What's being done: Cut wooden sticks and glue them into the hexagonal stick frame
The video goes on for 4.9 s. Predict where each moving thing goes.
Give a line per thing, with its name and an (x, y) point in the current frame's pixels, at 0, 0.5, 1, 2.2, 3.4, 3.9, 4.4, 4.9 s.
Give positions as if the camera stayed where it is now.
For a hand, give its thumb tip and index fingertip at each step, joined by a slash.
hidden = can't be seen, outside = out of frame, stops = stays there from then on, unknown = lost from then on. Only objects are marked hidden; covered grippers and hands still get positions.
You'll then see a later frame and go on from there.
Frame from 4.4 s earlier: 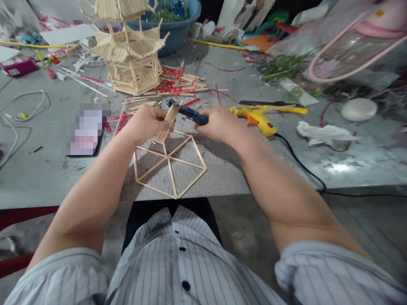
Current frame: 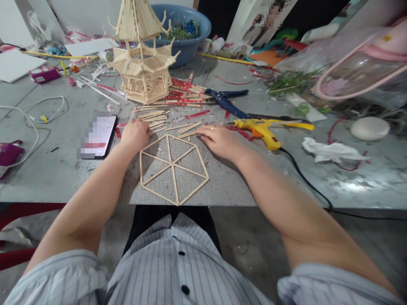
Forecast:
hexagonal stick frame: (172, 164) (172, 164) (172, 164) (172, 164) (172, 164) (173, 164) (174, 162) (177, 157)
short wooden stick: hidden (168, 126) (183, 141) (158, 128) (181, 140) (163, 148) (166, 149) (170, 151)
left hand: (149, 133)/(148, 134) (157, 131)/(157, 134) (174, 142)/(174, 145) (153, 133)/(155, 135) (170, 138)/(178, 133) (157, 148)/(157, 153) (156, 145)/(159, 150) (157, 145)/(163, 149)
right hand: (200, 136)/(191, 134) (198, 133)/(193, 124) (189, 143)/(184, 143) (205, 132)/(201, 132) (184, 149)/(184, 143) (188, 148)/(186, 148) (189, 154)/(191, 155) (194, 152)/(192, 155)

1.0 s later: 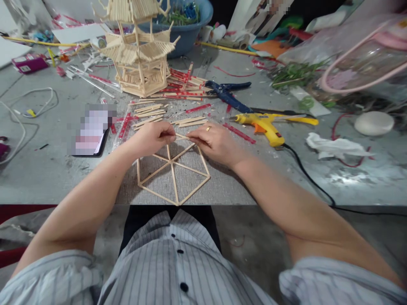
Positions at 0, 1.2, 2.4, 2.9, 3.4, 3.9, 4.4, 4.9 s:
hexagonal stick frame: (172, 163) (172, 163) (172, 163) (171, 162) (172, 159) (175, 154) (190, 169) (191, 168)
short wooden stick: (182, 136) (155, 123) (180, 136) (161, 145) (164, 146) (168, 147) (172, 148) (177, 154)
left hand: (172, 139)/(172, 142) (149, 129)/(152, 130) (168, 134)/(177, 128) (154, 145)/(154, 150) (153, 142)/(156, 147) (155, 141)/(160, 145) (160, 138)/(167, 141) (169, 149)/(173, 154)
right hand: (188, 139)/(183, 139) (205, 127)/(201, 127) (183, 145)/(183, 139) (188, 144)/(185, 144) (188, 151)/(190, 151) (194, 148)/(191, 152) (194, 148)/(192, 154) (191, 139)/(186, 142)

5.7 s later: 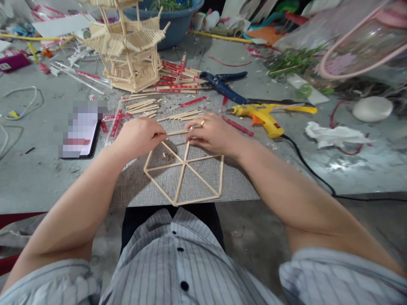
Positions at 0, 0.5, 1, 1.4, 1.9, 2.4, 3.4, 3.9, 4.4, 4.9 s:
hexagonal stick frame: (185, 163) (180, 145) stops
short wooden stick: (174, 133) (171, 142) (169, 144) (169, 144) (178, 144) (177, 139) (178, 137) (177, 138) (176, 146) (171, 148)
left hand: (163, 135)/(163, 139) (162, 139)/(161, 144) (153, 143)/(156, 147) (154, 143)/(155, 148) (164, 145)/(168, 148) (165, 140)/(168, 143) (169, 139)/(166, 140) (171, 138)/(171, 140) (157, 145)/(162, 148) (155, 146)/(157, 149)
right hand: (188, 141)/(186, 141) (199, 139)/(202, 141) (199, 131)/(200, 132) (193, 138)/(190, 138) (188, 140)/(185, 137) (186, 140)/(183, 141) (186, 136)/(190, 140) (186, 138)/(188, 141) (187, 142)/(185, 143) (181, 147)/(180, 148)

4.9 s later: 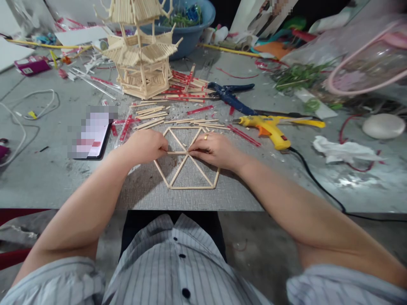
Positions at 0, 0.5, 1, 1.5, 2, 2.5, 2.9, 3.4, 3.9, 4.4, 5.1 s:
left hand: (162, 151)/(163, 154) (166, 152)/(169, 155) (166, 153)/(167, 157) (166, 153)/(167, 158) (164, 154)/(166, 159) (165, 153)/(165, 158) (166, 153)/(165, 156) (168, 154)/(170, 156) (148, 150)/(158, 148) (151, 153)/(157, 156) (153, 154)/(157, 157)

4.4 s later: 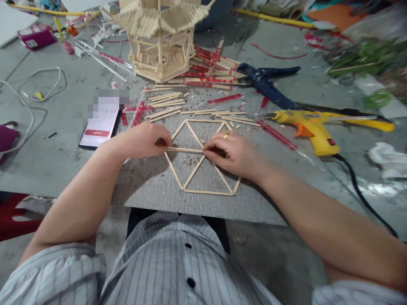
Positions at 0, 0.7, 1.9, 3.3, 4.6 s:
right hand: (204, 152)/(203, 153) (204, 152)/(204, 153) (204, 150)/(203, 153) (251, 119)/(245, 118) (304, 136)/(314, 135)

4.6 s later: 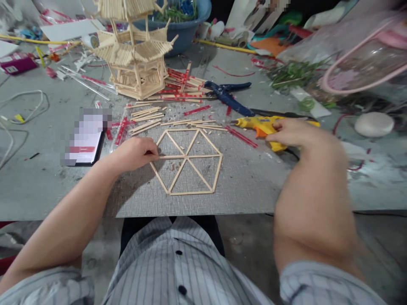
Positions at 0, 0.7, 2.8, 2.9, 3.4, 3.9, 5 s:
yellow hot glue gun: (265, 129) (272, 99) hidden (234, 110) (228, 120) (188, 144) hidden
short wooden stick: hidden hidden (150, 125) (150, 125) (146, 126) (150, 130) (160, 141)
left hand: (155, 156)/(154, 161) (155, 156)/(155, 160) (142, 133)/(139, 132) (142, 133)/(140, 134) (147, 134)/(150, 132) (149, 133)/(150, 137) (149, 148)/(155, 150)
right hand: (264, 138)/(270, 136) (259, 121)/(263, 111) unknown

